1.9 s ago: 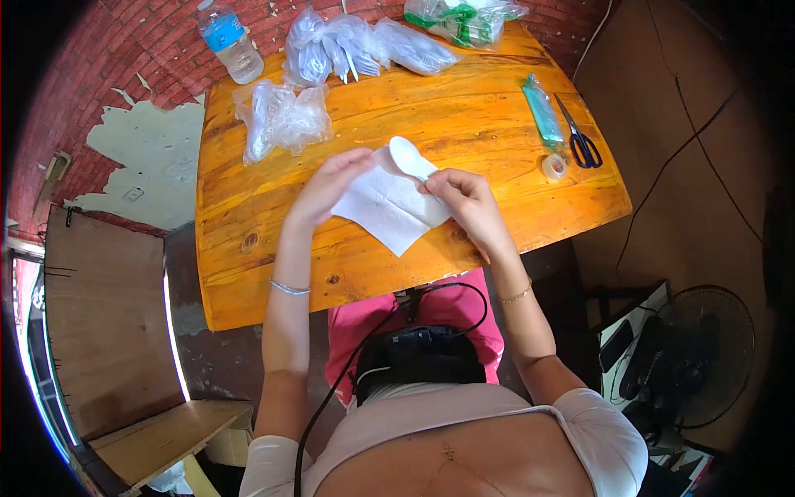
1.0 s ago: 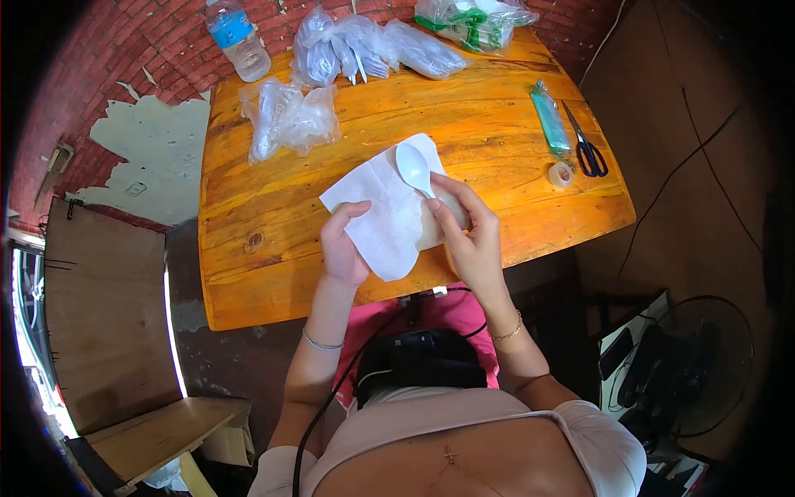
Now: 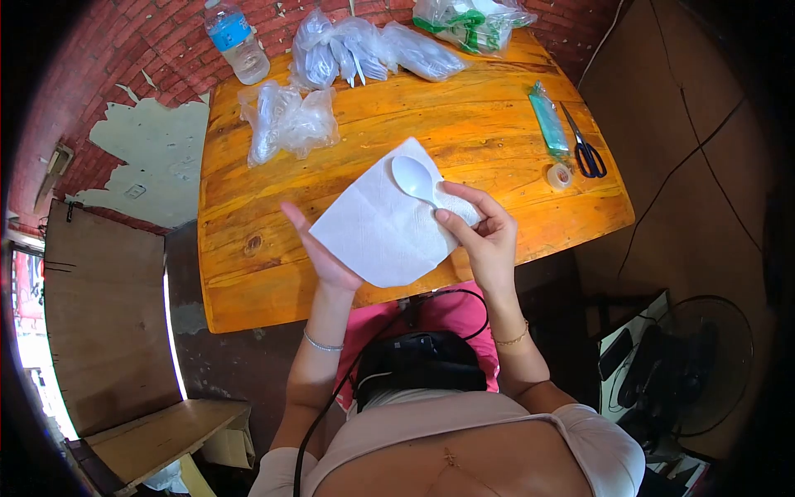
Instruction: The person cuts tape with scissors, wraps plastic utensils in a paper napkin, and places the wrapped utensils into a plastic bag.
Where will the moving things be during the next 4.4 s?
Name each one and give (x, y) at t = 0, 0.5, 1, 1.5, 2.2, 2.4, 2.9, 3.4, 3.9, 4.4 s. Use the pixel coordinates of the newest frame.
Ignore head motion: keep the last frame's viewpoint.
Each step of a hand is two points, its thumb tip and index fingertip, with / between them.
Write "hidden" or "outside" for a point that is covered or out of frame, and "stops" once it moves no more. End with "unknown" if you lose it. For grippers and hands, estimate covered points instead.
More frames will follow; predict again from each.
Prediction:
white paper napkin: (390, 217) (402, 222) (408, 231) (401, 244) (396, 238) (396, 242) (393, 219) (356, 207) (294, 221) (321, 200)
white plastic spoon: (434, 203) (432, 216) (435, 220) (431, 217) (456, 288) (457, 291) (447, 276) (411, 257) (352, 257) (389, 221)
left hand: (283, 210)/(363, 177) (391, 208)/(398, 183) (393, 209)/(401, 187) (383, 193)/(402, 185) (399, 211)/(396, 199) (403, 218)/(408, 187) (350, 194)/(377, 174) (351, 194)/(339, 166) (283, 209)/(277, 192) (307, 185)/(297, 168)
right hand: (440, 216)/(444, 190) (437, 229)/(447, 196) (447, 234)/(452, 209) (451, 240)/(449, 220) (450, 253)/(451, 218) (426, 249)/(423, 242) (420, 225)/(418, 220) (398, 158)/(400, 149) (356, 73)/(366, 70) (416, 131)/(410, 134)

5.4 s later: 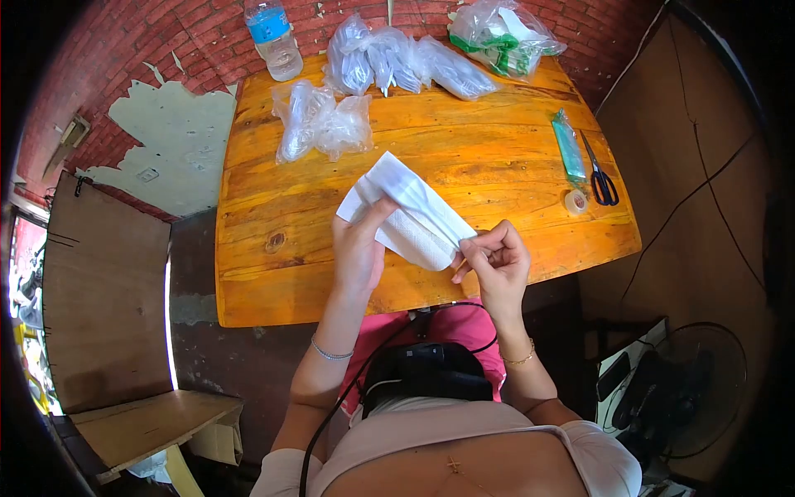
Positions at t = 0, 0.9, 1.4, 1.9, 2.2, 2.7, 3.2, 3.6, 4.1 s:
white paper napkin: (406, 214) (409, 222) (406, 222) (407, 222) (403, 221) (391, 213) (376, 214) (387, 207) (407, 217)
white plastic spoon: hidden hidden hidden hidden hidden hidden (437, 219) (454, 220) hidden
white plastic fork: (431, 212) (427, 221) (422, 219) (422, 223) (422, 227) (409, 218) (385, 216) (425, 194) (428, 199)
left hand: (392, 198)/(390, 176) (392, 204)/(393, 186) (394, 206)/(394, 188) (399, 207)/(397, 191) (398, 203)/(395, 189) (380, 195)/(378, 182) (356, 193)/(356, 183) (367, 190)/(360, 173) (392, 199)/(389, 180)
right hand: (465, 244)/(474, 248) (449, 247)/(456, 238) (447, 243)/(455, 229) (443, 235)/(451, 220) (434, 237)/(437, 214) (424, 232)/(425, 205) (421, 245)/(428, 231) (475, 225)/(472, 222) (474, 219)/(472, 220)

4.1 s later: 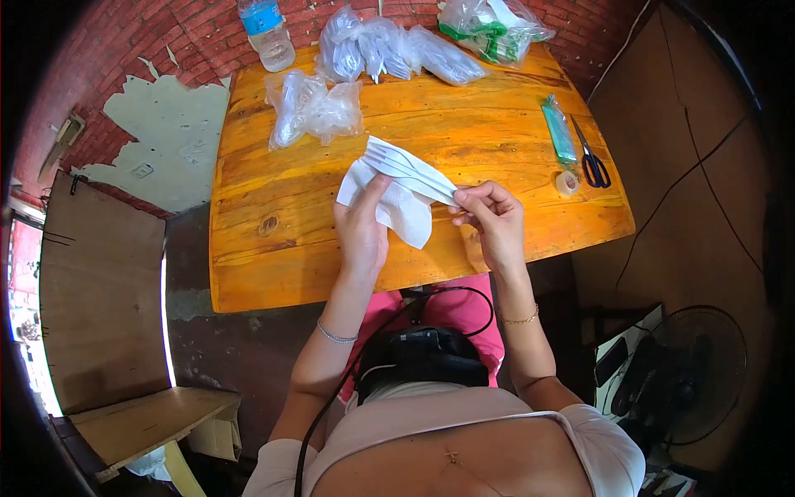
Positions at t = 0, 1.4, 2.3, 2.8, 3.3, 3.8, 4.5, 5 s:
white plastic fork: (417, 175) (434, 183) (459, 227) hidden hidden hidden hidden hidden
left hand: (382, 175)/(378, 157) (376, 168)/(389, 157) (388, 180)/(394, 167) (382, 177)/(397, 166) (379, 186)/(393, 178) (386, 196)/(395, 185) (387, 191)/(393, 183) (398, 199)/(405, 183)
right hand: (463, 194)/(461, 195) (454, 205)/(450, 193) (440, 219)/(445, 190) (451, 220)/(450, 198) (450, 224)/(447, 201) (450, 227)/(447, 202) (443, 231)/(435, 219) (449, 236)/(451, 220)

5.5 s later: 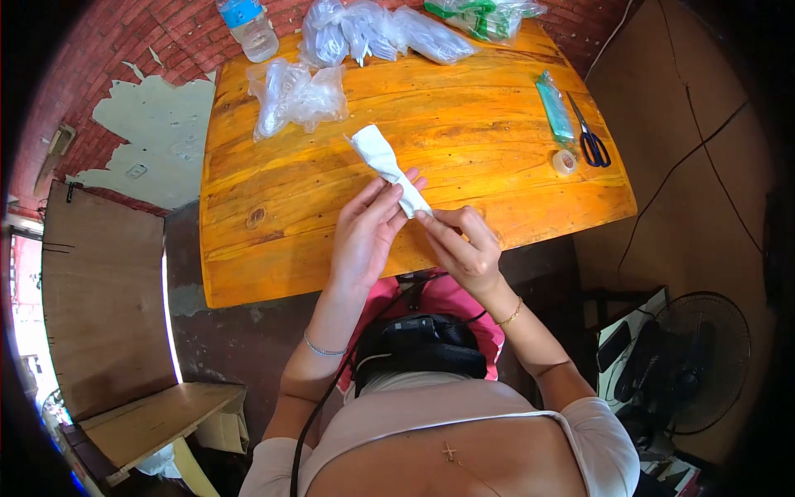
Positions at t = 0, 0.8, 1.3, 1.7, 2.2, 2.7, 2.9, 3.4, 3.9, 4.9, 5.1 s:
white paper napkin: (388, 170) (385, 176) (344, 158) (302, 165) (307, 164) (439, 90) (497, 77) (537, 84) (537, 86) (562, 104) (559, 104)
narrow clear plastic bag: hidden hidden hidden hidden hidden hidden hidden hidden hidden (582, 132) (598, 138)
left hand: (393, 190)/(402, 168) (402, 199)/(411, 180) (359, 192)/(370, 169) (313, 196)/(325, 172) (318, 191)/(331, 171) (441, 117)/(451, 113) (498, 100)/(503, 101) (543, 107)/(539, 107) (542, 110)/(538, 109) (554, 129)/(555, 121) (553, 127)/(553, 118)
right hand: (432, 233)/(425, 213) (426, 247)/(414, 227) (529, 170)/(533, 157) (581, 137)/(582, 131) (581, 148)/(579, 144) (579, 139)/(577, 134) (572, 137)/(572, 136) (571, 133)/(572, 132) (572, 130)/(572, 126) (588, 127)/(588, 126) (613, 119)/(611, 120)

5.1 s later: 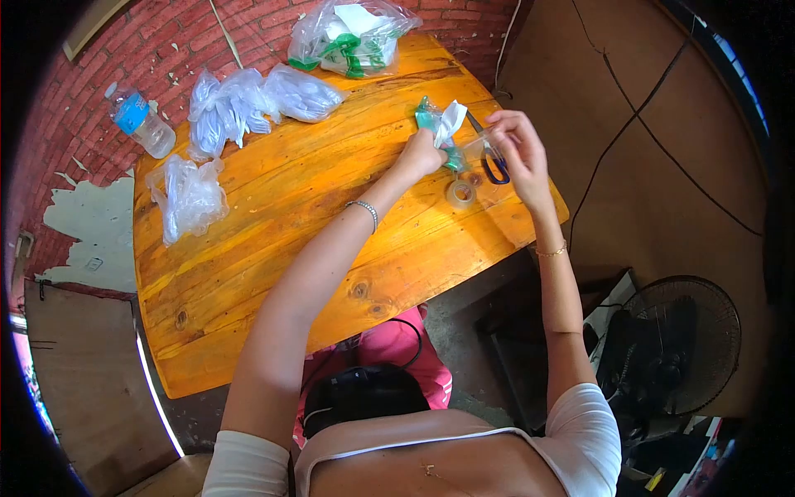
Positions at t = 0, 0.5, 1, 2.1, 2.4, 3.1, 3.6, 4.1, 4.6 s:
white paper napkin: (448, 125) (444, 124) (342, 277) (345, 359) (363, 365) (364, 362) (356, 369) (334, 253) (277, 204)
narrow clear plastic bag: (483, 163) (557, 261) hidden hidden hidden hidden (490, 350) (408, 297) (334, 273)
left hand: (445, 155)/(446, 144) (449, 163)/(446, 149) (334, 339)/(340, 321) (332, 377)/(333, 364) (347, 381)/(350, 365) (349, 378)/(353, 353) (350, 396)/(346, 386) (365, 311)/(362, 290) (325, 255)/(326, 247)
right hand: (498, 133)/(496, 135) (536, 145)/(530, 137) (470, 251)/(480, 241) (410, 340)/(414, 343) (419, 332)/(423, 335) (428, 351)/(431, 357) (463, 320)/(468, 322) (411, 269)/(347, 248) (348, 215)/(345, 211)

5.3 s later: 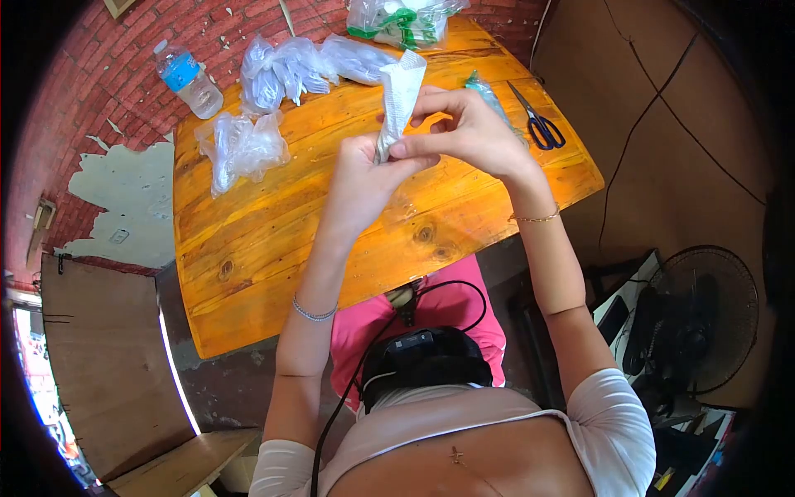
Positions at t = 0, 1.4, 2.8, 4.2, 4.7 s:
white paper napkin: (399, 102) (498, 66) (478, 78) (417, 72) (430, 63)
narrow clear plastic bag: (407, 193) (392, 207) (411, 199) (400, 181) (411, 164)
left hand: (431, 157)/(427, 156) (408, 174)/(406, 170) (423, 164)/(425, 146) (412, 132)/(411, 110) (421, 126)/(420, 104)
right hand: (404, 150)/(394, 129) (493, 82)/(479, 66) (458, 119)/(446, 92) (428, 114)/(442, 102) (471, 106)/(470, 87)

